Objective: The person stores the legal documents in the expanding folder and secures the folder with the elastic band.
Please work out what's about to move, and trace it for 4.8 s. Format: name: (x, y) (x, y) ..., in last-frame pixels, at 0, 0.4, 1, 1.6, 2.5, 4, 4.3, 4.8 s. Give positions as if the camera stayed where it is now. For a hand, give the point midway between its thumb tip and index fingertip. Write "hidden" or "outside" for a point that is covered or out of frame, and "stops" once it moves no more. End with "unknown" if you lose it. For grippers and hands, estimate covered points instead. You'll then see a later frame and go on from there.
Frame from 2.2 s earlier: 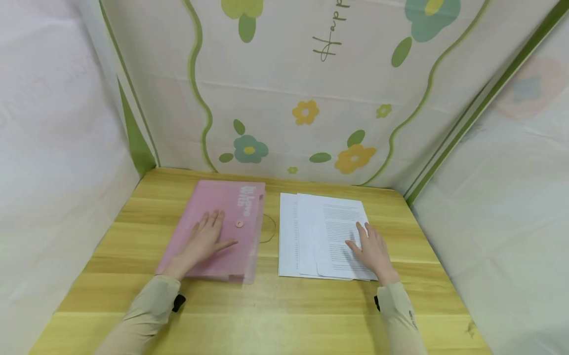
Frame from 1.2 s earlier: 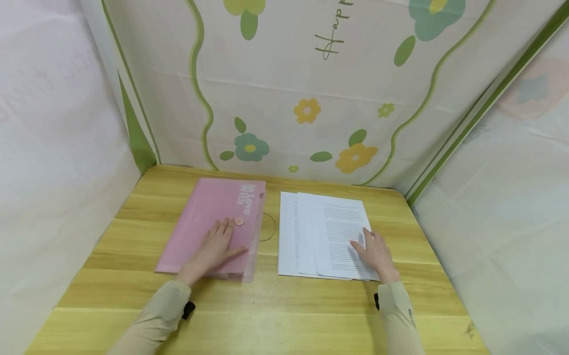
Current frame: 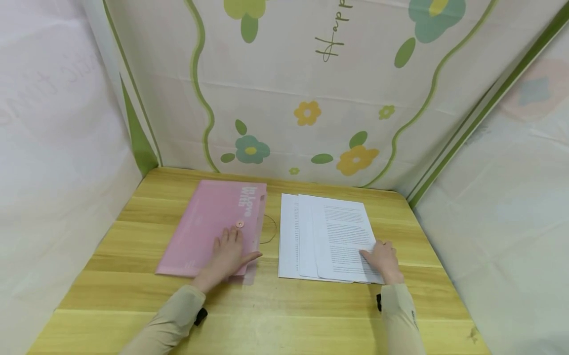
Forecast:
left hand: (248, 243) (248, 244) (247, 245) (247, 245) (247, 245) (239, 227) (236, 226) (231, 229)

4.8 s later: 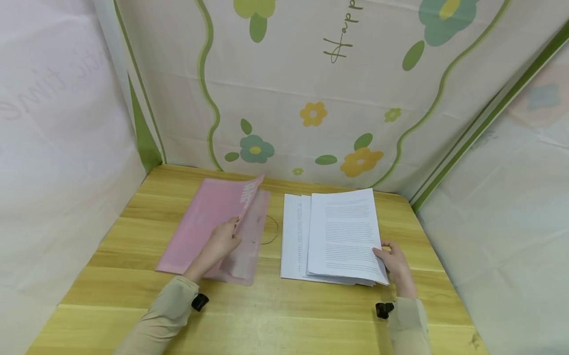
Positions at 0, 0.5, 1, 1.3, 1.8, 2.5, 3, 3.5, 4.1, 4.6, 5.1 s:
printed paper document: (344, 234) (337, 231) (326, 228) (317, 226) (309, 224) (298, 220) (292, 221) (285, 222) (278, 221) (273, 221) (268, 222)
right hand: (378, 249) (369, 247) (358, 243) (350, 241) (341, 239) (330, 234) (324, 234) (317, 234) (310, 232) (304, 232) (297, 232)

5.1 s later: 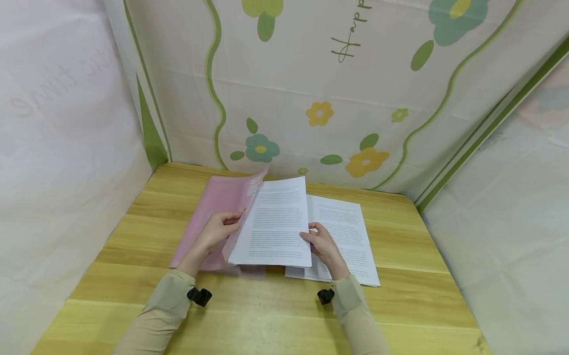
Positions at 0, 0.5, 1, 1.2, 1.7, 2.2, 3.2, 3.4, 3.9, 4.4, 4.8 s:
printed paper document: (273, 221) (270, 222) (267, 220) (265, 220) (264, 221) (262, 219) (260, 218) stops
right hand: (302, 231) (302, 232) (300, 230) (298, 230) (298, 230) (296, 228) (292, 228) (290, 228) stops

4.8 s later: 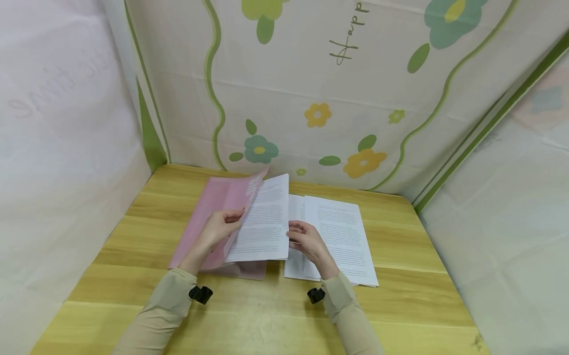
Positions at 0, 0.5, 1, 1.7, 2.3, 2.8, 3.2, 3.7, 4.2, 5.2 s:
right hand: (286, 229) (288, 232) (284, 230) (278, 229) (272, 227) (271, 228) (265, 227) (259, 226) (255, 226) (250, 225)

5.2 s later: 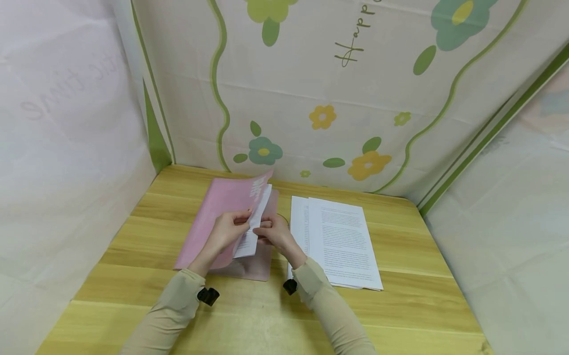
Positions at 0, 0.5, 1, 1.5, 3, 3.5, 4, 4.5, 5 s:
right hand: (254, 226) (257, 228) (268, 233) (283, 235) (342, 242) (351, 243) (362, 246) (368, 248) (372, 253)

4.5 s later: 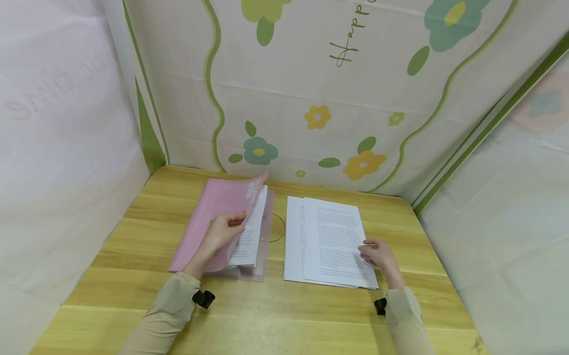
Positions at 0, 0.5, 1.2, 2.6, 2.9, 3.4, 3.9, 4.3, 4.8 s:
printed paper document: (337, 241) (337, 241) (337, 242) (338, 242) (337, 242) (337, 240) (338, 235) (337, 233) (329, 229)
right hand: (363, 248) (368, 252) (367, 257) (368, 259) (370, 255) (370, 255) (371, 252) (369, 250) (360, 246)

